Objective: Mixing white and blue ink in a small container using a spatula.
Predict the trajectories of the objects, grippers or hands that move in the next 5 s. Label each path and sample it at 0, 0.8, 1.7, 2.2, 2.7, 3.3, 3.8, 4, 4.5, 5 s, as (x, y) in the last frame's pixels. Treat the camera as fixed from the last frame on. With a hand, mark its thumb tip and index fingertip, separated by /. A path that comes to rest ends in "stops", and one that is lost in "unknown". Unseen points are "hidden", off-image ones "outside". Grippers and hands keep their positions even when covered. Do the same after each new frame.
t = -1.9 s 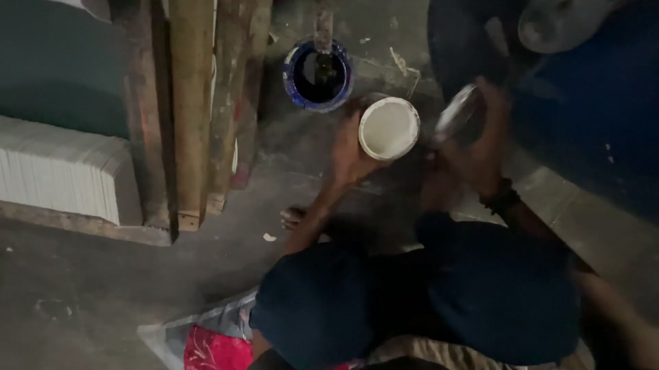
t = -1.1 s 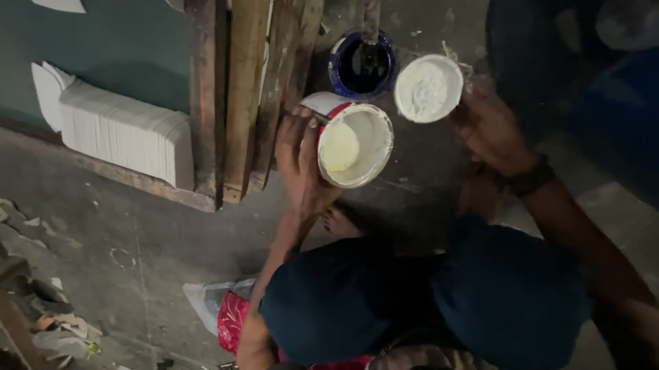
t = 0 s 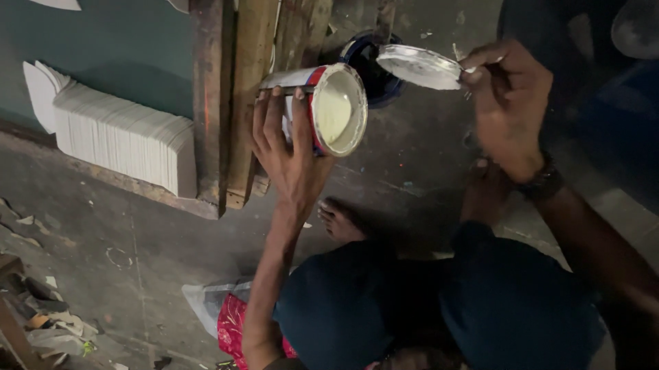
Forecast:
white ink can with red band: (319, 109) (319, 101) (322, 94) (318, 95) stops
round metal can lid: (420, 67) (406, 72) (397, 69) (387, 70) (382, 77) (383, 77) (384, 75) (385, 74) stops
left hand: (335, 127)/(296, 94) (341, 128)/(306, 82) (338, 125)/(309, 74) (340, 131)/(305, 79) (341, 130)/(309, 78) (339, 126)/(305, 82) stops
right hand: (471, 64)/(467, 71) (454, 69)/(452, 70) (447, 69)/(445, 67) (437, 64)/(432, 64) (446, 71)/(429, 70) (448, 71)/(430, 69) (448, 65)/(431, 66) (444, 63)/(433, 65) (439, 63)/(433, 70) (440, 59)/(434, 62)

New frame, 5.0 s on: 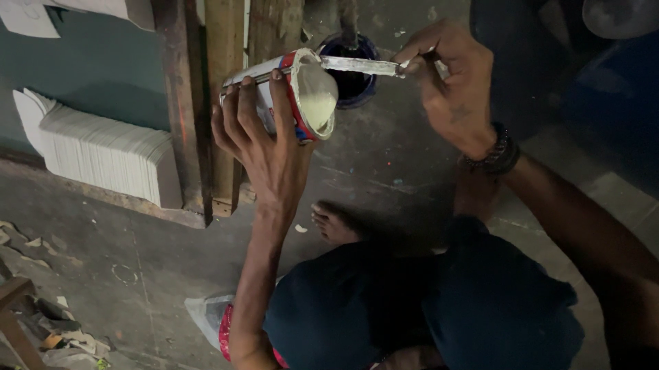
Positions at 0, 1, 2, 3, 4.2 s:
round metal can lid: (360, 66) (356, 69) (355, 71) (366, 63) (326, 87)
left hand: (321, 130)/(275, 79) (322, 130)/(274, 81) (321, 132)/(275, 80) (328, 117)/(244, 81) (348, 128)/(271, 80)
right hand: (414, 51)/(407, 55) (419, 56)/(401, 58) (410, 56)/(398, 59) (407, 61)/(399, 59) (389, 108)/(359, 112)

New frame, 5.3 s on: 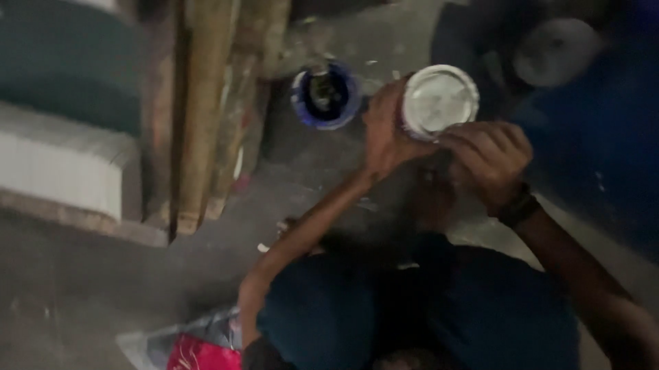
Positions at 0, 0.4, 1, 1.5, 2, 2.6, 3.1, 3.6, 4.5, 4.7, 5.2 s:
white ink can with red band: (432, 107) (432, 109) (416, 86) stops
round metal can lid: (441, 101) (434, 108) (427, 94) (421, 83) stops
blue ink can: (325, 96) (325, 96) (332, 98) (336, 99) (326, 90) (332, 96) (328, 96) (325, 82) (322, 82) (324, 79) (322, 89)
ink-stained metal spatula: (320, 64) (320, 64) (308, 78) (328, 81) (332, 113) (351, 96) (330, 113) (360, 80) (358, 102) (359, 91) (351, 109)
left hand: (438, 141)/(406, 75) (419, 151)/(397, 100) (339, 121)/(304, 70) (341, 124)/(309, 74) (337, 114)/(287, 59) (329, 116)/(298, 70) (319, 114)/(291, 75) (306, 92)/(288, 54) (312, 97)/(297, 51) (314, 92)/(300, 49) (303, 100)/(298, 60)
right hand: (449, 153)/(444, 136) (424, 138)/(422, 117) (325, 60)/(312, 60) (353, 75)/(336, 62) (366, 156)/(325, 160) (368, 116)/(350, 100) (335, 126)/(326, 113) (388, 90)/(370, 78) (388, 103)/(375, 94) (382, 105)/(376, 93) (379, 109)/(367, 96)

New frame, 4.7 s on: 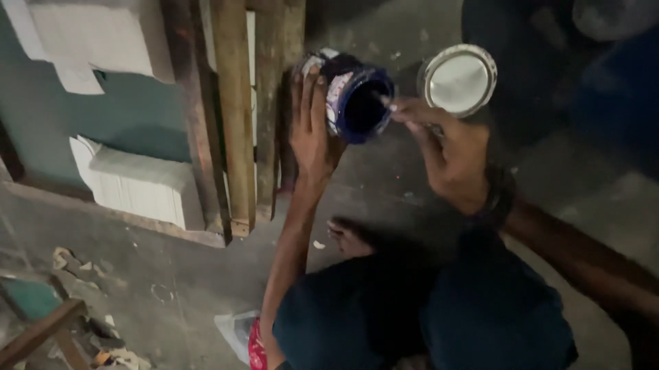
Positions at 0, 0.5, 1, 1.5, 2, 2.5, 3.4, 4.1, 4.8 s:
blue ink can: (353, 98) (353, 108) (352, 99) (359, 100) (356, 100) (356, 101) (323, 120) (330, 120) (334, 119)
ink-stained metal spatula: (389, 104) (386, 123) (404, 96) (391, 113) (383, 118) (387, 115) (357, 86) stops
left hand: (346, 113)/(322, 80) (337, 123)/(323, 90) (347, 121)/(319, 79) (342, 122)/(331, 77) (346, 124)/(327, 76) (345, 129)/(325, 80) (343, 142)/(289, 112) (347, 141)/(296, 107) (345, 133)/(305, 105)
right hand: (413, 119)/(405, 108) (412, 123)/(396, 112) (448, 111)/(434, 111) (440, 138)/(410, 136) (419, 145)/(400, 137) (426, 118)/(414, 117) (504, 52)/(533, 5) (488, 79)/(492, 67) (516, 30)/(517, 5)

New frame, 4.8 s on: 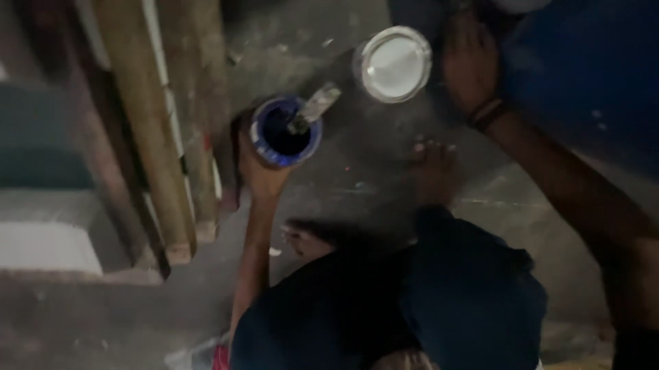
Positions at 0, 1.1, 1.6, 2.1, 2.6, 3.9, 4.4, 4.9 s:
blue ink can: (286, 132) (310, 126) (308, 125) (296, 125) (297, 120) (305, 118) (295, 114) (294, 120)
ink-stained metal spatula: (314, 108) (337, 136) (340, 155) (349, 165) (350, 142) (344, 150) (365, 170) (366, 137)
left hand: (298, 145)/(253, 117) (310, 147)/(272, 108) (303, 146)/(274, 109) (298, 143)/(264, 107) (299, 145)/(261, 105) (308, 147)/(270, 100) (301, 142)/(260, 100) (288, 133)/(284, 107)
right hand: (458, 49)/(459, 26) (361, 141)/(344, 116) (396, 186)/(355, 163) (422, 197)/(381, 183) (416, 160)/(399, 140) (402, 183)/(367, 167) (448, 199)/(417, 188) (425, 164)/(386, 137)

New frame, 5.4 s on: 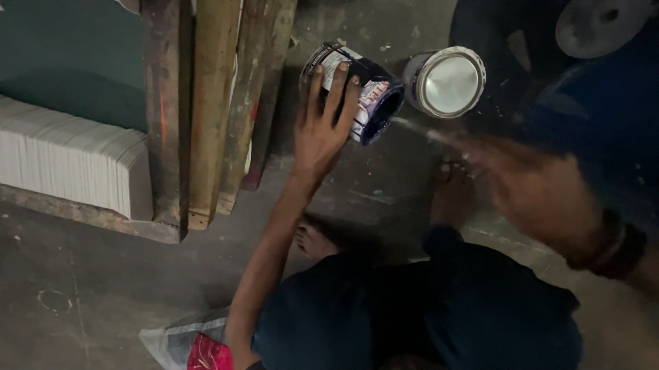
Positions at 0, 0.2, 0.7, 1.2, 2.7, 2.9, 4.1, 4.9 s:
blue ink can: (359, 95) (364, 98) (370, 105) (367, 104) (370, 105) (374, 102) (365, 97) (362, 99)
ink-stained metal spatula: (422, 131) (425, 139) (406, 134) (401, 112) (392, 125) (396, 123) (423, 88) (419, 92)
left hand: (350, 104)/(353, 77) (347, 108)/(354, 79) (353, 134)/(360, 83) (349, 132)/(357, 78) (352, 131)/(356, 73) (351, 125)/(350, 69) (355, 120)/(342, 62) (351, 122)/(339, 64)
right hand: (490, 171)/(471, 146) (514, 171)/(473, 150) (458, 166)/(427, 140) (449, 140)/(411, 115) (424, 146)/(409, 123) (437, 137)/(424, 117) (442, 116)/(431, 89) (444, 123)/(434, 87)

